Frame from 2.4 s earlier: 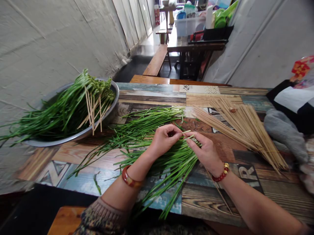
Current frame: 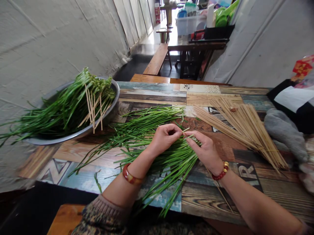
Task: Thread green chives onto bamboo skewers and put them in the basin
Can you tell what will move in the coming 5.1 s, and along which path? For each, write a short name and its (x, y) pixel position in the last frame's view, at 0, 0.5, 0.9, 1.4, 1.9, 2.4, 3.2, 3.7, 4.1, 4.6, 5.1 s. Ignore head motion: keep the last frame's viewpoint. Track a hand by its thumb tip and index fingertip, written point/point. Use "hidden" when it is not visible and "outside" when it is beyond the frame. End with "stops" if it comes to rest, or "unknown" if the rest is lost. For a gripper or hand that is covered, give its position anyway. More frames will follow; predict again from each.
bamboo skewer full of chives: (178, 161) (178, 161) (178, 160) (178, 159) (182, 148) (176, 149) (171, 153) (156, 182) (116, 234) outside outside
left hand: (182, 133)/(183, 136) (183, 134)/(183, 138) (185, 135)/(185, 139) (186, 136)/(184, 141) (185, 133)/(182, 134) (181, 130)/(177, 133) (181, 132)/(179, 131) (167, 159)/(161, 160) outside/(138, 192) outside/(55, 227) outside/(56, 205)
right hand: (188, 139)/(183, 136) (187, 139)/(185, 136) (187, 138)/(187, 132) (190, 135)/(187, 135) (197, 126)/(187, 127) (202, 131)/(195, 127) (187, 139)/(187, 144) (181, 151)/(191, 163) (139, 187)/(153, 193) (60, 222)/(78, 214) (42, 218)/(63, 208)

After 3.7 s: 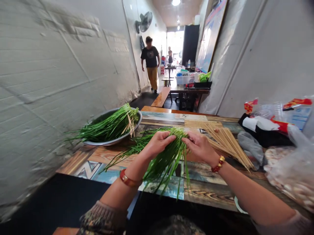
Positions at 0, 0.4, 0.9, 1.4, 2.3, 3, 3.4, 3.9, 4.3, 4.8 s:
bamboo skewer full of chives: (172, 153) (160, 164) (135, 174) (129, 177) (127, 189) outside outside outside outside outside
left hand: (177, 137)/(174, 144) (161, 156)/(166, 150) (124, 166)/(134, 161) (117, 166)/(127, 159) (112, 181)/(121, 177) outside/(29, 233) outside outside outside outside
right hand: (183, 139)/(188, 145) (168, 146)/(172, 151) (137, 158)/(142, 159) (126, 160)/(132, 159) (110, 173)/(116, 170) outside outside outside outside outside

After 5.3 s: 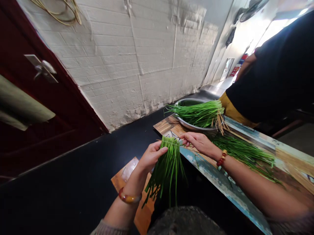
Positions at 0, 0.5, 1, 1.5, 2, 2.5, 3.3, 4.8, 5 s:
bamboo skewer full of chives: (168, 161) (179, 160) (181, 143) (190, 111) (196, 110) (201, 106) stops
left hand: (169, 149)/(172, 147) (182, 152)/(185, 147) (176, 155)/(177, 155) (164, 147)/(161, 144) (165, 147)/(163, 145) (169, 148)/(168, 147) (189, 148)/(186, 146) (256, 159)/(256, 155) (255, 159)/(254, 156)
right hand: (183, 135)/(178, 140) (208, 158)/(202, 159) (211, 144)/(205, 146) (215, 118)/(210, 120) (212, 108)/(211, 108) (221, 112)/(216, 110) (211, 145)/(206, 142) (308, 177)/(307, 172) (305, 177)/(302, 179)

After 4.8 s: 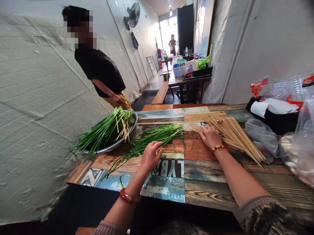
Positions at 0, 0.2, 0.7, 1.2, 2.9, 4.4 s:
green chive stalk: hidden hidden hidden hidden (162, 140) (170, 141)
left hand: (162, 149)/(163, 144) (162, 149)/(163, 146) (155, 155)/(157, 150) (163, 149)/(163, 137) (168, 144)/(169, 148) (178, 139)/(179, 140)
right hand: (200, 132)/(199, 128) (198, 133)/(200, 135) (202, 130)/(199, 127) (190, 141)/(189, 142) unknown

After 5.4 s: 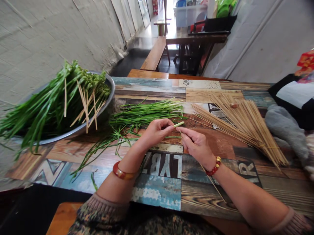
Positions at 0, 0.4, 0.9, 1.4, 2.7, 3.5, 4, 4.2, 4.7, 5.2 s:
green chive stalk: (166, 131) (166, 130) (166, 131) (166, 131) (165, 137) (166, 137) stops
green chive stalk: hidden hidden hidden hidden hidden (159, 122) (163, 130) (163, 131) stops
left hand: (176, 127)/(175, 132) (176, 127)/(175, 132) (175, 129)/(176, 132) (176, 129)/(176, 134) (164, 120)/(167, 120) (163, 121)/(166, 121) (176, 127)/(176, 130) stops
right hand: (181, 135)/(174, 129) (182, 135)/(175, 129) (181, 136)/(174, 130) (181, 134)/(179, 124) (179, 133)/(178, 131) (179, 132)/(177, 130) (180, 133)/(178, 130) (180, 133)/(177, 130) (180, 133)/(177, 130) (180, 133)/(178, 127)

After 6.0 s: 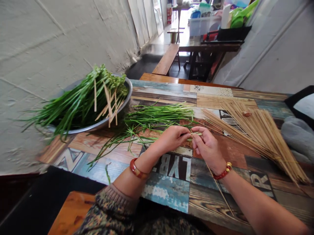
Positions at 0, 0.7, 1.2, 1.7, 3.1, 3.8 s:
bamboo skewer: (213, 176) (214, 178) (216, 180) (218, 181) (217, 179) (213, 177)
green chive stalk: (177, 138) (172, 139) (170, 146) (167, 155) (179, 143) (180, 142)
green chive stalk: (177, 136) (172, 138) (170, 144) (167, 152) (179, 141) (180, 140)
green chive stalk: hidden hidden hidden hidden (168, 130) (172, 135)
left hand: (191, 135)/(190, 139) (191, 139)/(187, 138) (147, 142)/(150, 140) (146, 129)/(149, 128) (186, 127)/(187, 130) (187, 133)/(188, 136)

